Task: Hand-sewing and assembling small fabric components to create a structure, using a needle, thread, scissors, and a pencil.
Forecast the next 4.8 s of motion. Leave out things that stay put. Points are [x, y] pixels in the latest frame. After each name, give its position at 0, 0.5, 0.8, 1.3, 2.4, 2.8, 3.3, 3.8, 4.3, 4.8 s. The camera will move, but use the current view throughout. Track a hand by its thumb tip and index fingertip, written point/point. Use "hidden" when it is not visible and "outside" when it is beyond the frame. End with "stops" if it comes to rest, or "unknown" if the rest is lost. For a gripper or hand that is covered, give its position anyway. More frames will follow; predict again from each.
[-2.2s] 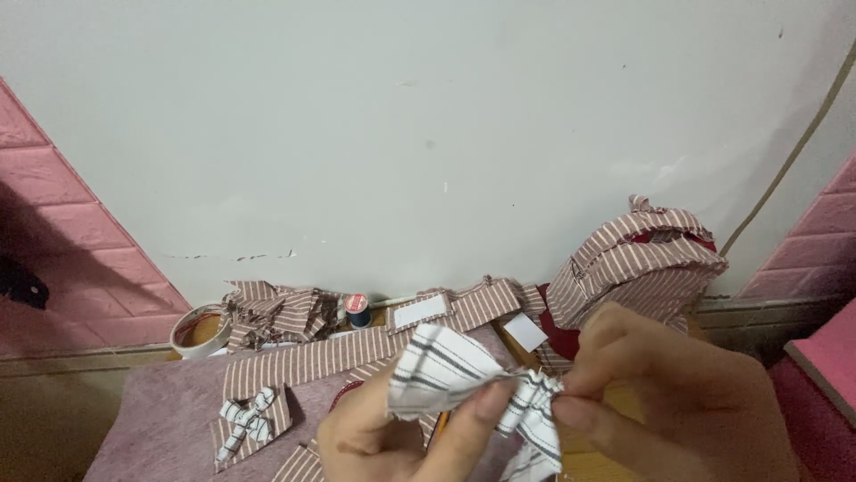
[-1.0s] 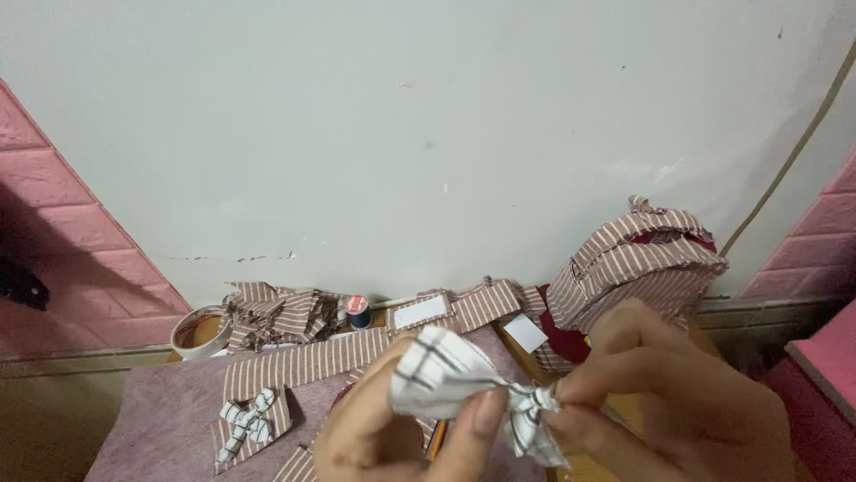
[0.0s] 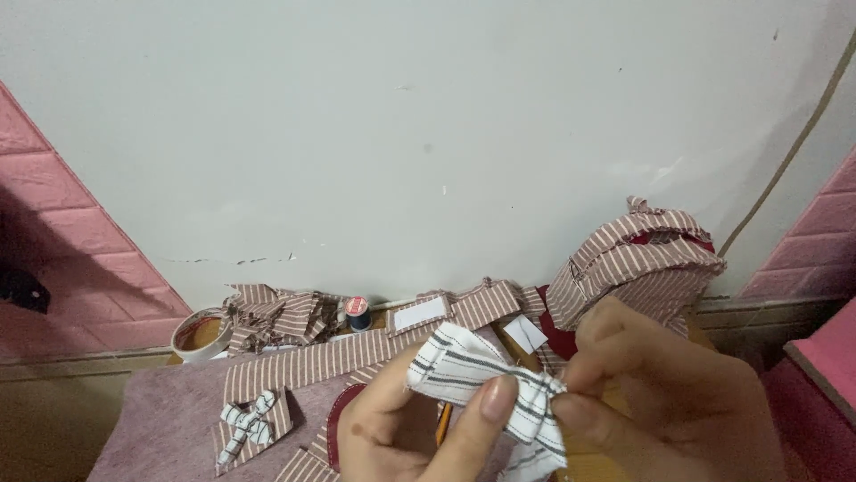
white fabric strip with black stripes: [498, 388] [518, 422] [531, 416] [501, 399] [554, 418] [519, 410] [532, 420] [531, 420] [542, 410] [524, 419]
sewing needle with white thread: [554, 387] [554, 379] [562, 370] [550, 395] [566, 374] [551, 387] [549, 402] [559, 389] [558, 376] [555, 394]
left hand: [508, 381]/[468, 345] [516, 416]/[519, 387] [526, 404]/[525, 393] [498, 385]/[465, 352] [541, 401]/[558, 391] [501, 381]/[477, 380] [523, 383]/[504, 376] [513, 383]/[493, 372] [534, 395]/[518, 384] [501, 377]/[489, 373]
right hand: [562, 411]/[574, 402] [563, 398]/[566, 386] [558, 392]/[568, 374] [555, 417]/[568, 404] [569, 402]/[573, 379] [552, 414]/[569, 388] [558, 425]/[564, 420] [567, 417]/[573, 396] [563, 398]/[574, 380] [558, 421]/[572, 414]

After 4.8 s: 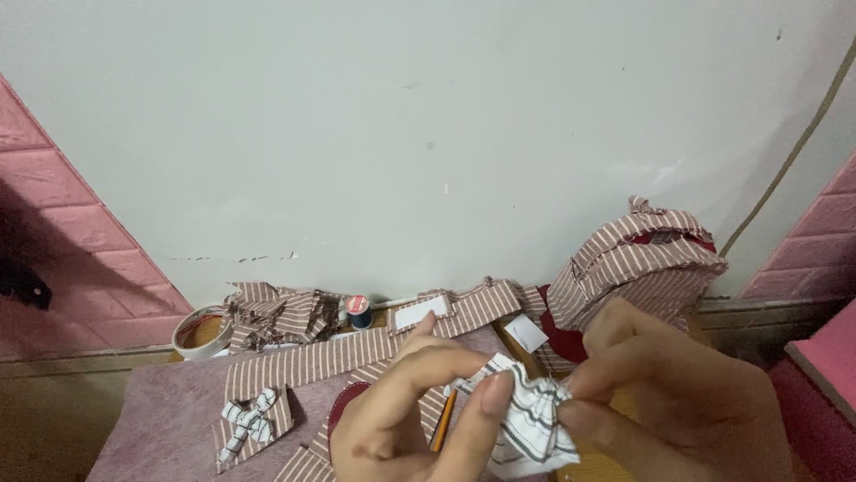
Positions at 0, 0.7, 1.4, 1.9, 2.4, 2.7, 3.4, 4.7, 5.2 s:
white fabric strip with black stripes: [530, 418] [543, 421] [551, 427] [537, 423] [532, 416] [509, 394] [521, 391] [521, 380] [503, 371]
sewing needle with white thread: [560, 392] [568, 388] [569, 382] [559, 396] [542, 377] [520, 356] [510, 343] [582, 363] hidden
left hand: [507, 375]/[495, 372] [528, 375]/[509, 375] [546, 392]/[538, 383] [516, 388]/[504, 381] [515, 379]/[512, 382] [490, 349]/[485, 361] [509, 350]/[506, 363] [509, 349]/[505, 357] [476, 331]/[478, 342]
right hand: [564, 419]/[577, 412] [577, 416]/[579, 403] [576, 413]/[578, 385] [569, 425]/[575, 421] [552, 410]/[557, 407] [544, 395]/[535, 382] [524, 355]/[520, 347] [572, 367]/[572, 329] unknown

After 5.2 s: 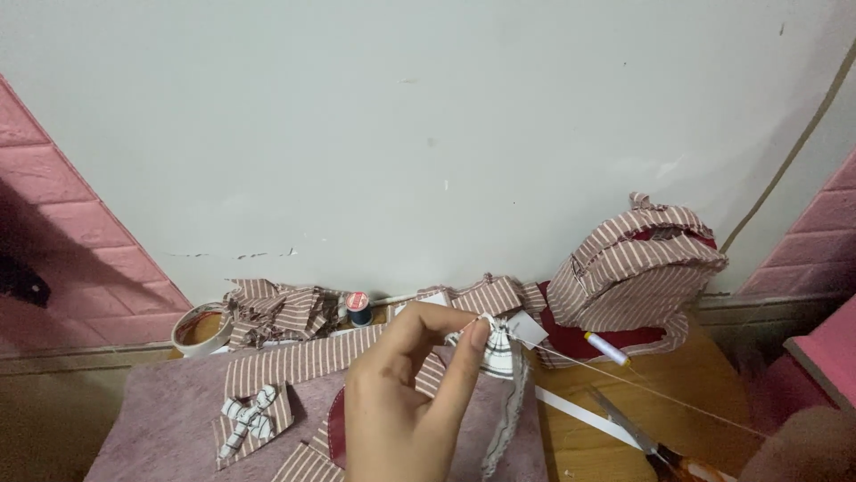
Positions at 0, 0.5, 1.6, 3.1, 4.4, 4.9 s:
white fabric strip with black stripes: [506, 368] [505, 354] [478, 354] [450, 372] outside outside
left hand: [479, 329]/[481, 339] [456, 315]/[454, 331] [346, 302]/[357, 306] [369, 306]/[371, 311] [473, 420]/[463, 421] outside

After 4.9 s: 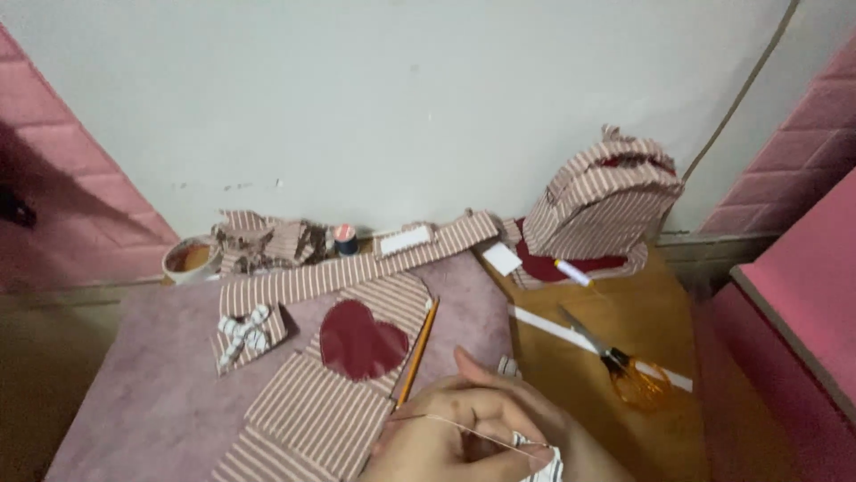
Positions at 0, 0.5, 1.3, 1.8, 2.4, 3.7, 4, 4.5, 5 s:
white fabric strip with black stripes: [544, 465] [484, 467] [452, 444] [450, 408] [451, 400] [448, 390] [449, 389] [450, 397] [452, 397]
sewing needle with white thread: hidden hidden [524, 305] [465, 352] [482, 342] [470, 367] [466, 364] stops
left hand: [547, 456]/[541, 443] [488, 407]/[487, 408] [441, 350]/[440, 347] [455, 355]/[458, 350] [457, 358]/[457, 356] [455, 357]/[456, 345] [452, 353]/[450, 340] [451, 351]/[453, 347] [448, 348]/[457, 358]
right hand: [362, 404]/[345, 428] [480, 337]/[465, 341] [514, 316]/[509, 307] [469, 374]/[463, 361] [490, 354]/[483, 343] [478, 379]/[471, 378] [475, 379]/[468, 374] stops

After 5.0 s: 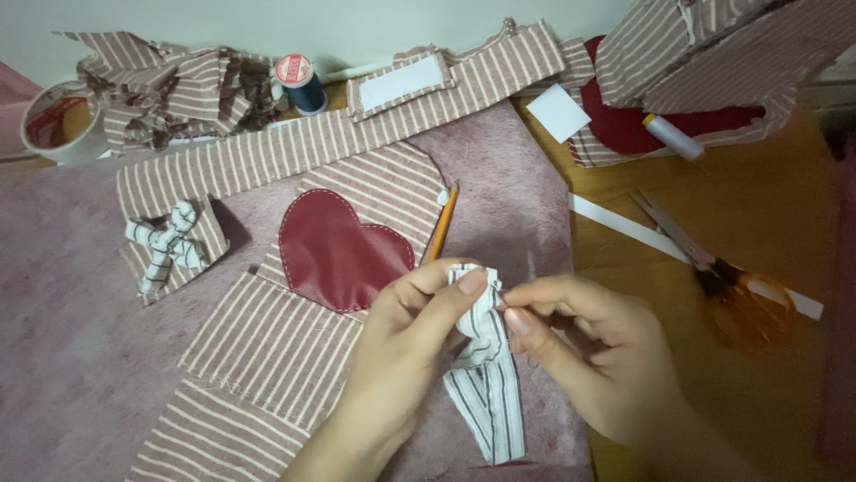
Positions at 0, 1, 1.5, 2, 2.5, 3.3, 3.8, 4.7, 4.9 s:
white fabric strip with black stripes: [487, 361] [486, 363] [496, 370] [512, 379] [510, 369] [495, 364] [504, 370] stops
sewing needle with white thread: [499, 300] [503, 294] [521, 289] [570, 265] [611, 278] [543, 296] [540, 332] [659, 274] [646, 267]
left hand: [481, 277]/[495, 293] [480, 274]/[489, 293] [509, 301]/[507, 305] [534, 321]/[527, 315] [524, 309]/[521, 313] [501, 293]/[503, 296] [519, 309]/[518, 310] [517, 302]/[513, 312] [509, 298]/[509, 304]
right hand: [514, 323]/[503, 307] [513, 319]/[505, 302] [528, 300]/[521, 275] [581, 271]/[552, 265] [637, 246]/[633, 248] [574, 277]/[556, 299] [538, 322]/[545, 333] [754, 240]/[757, 251] [746, 240]/[735, 240]

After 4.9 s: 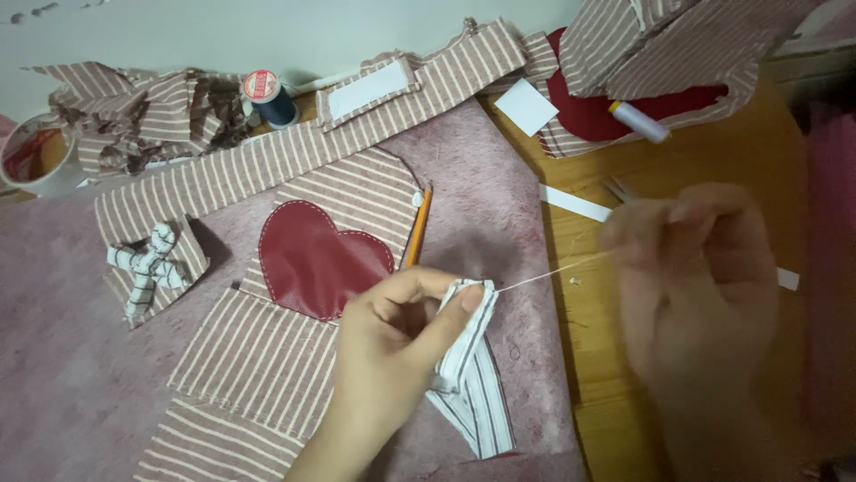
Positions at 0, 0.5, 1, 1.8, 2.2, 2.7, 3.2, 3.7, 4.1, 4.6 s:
sewing needle with white thread: [601, 254] [503, 302] [487, 299] [488, 292] [490, 292] [486, 297] [482, 303] [496, 297] [483, 285] [493, 288]
left hand: [474, 294]/[475, 300] [462, 289]/[464, 280] [459, 289]/[462, 282] [464, 293]/[461, 271] [468, 305]/[475, 286] [463, 292]/[461, 274] [458, 291]/[475, 291] [476, 297]/[482, 295] [477, 296]/[477, 303] [491, 305]/[492, 308]
right hand: [688, 221]/[679, 221] [505, 319]/[514, 314] [503, 320]/[493, 309] [508, 317]/[495, 305] [506, 317]/[491, 305] [504, 318]/[491, 306] [501, 319]/[487, 310] [496, 309]/[502, 307] [485, 297]/[487, 287] [502, 301]/[497, 298]

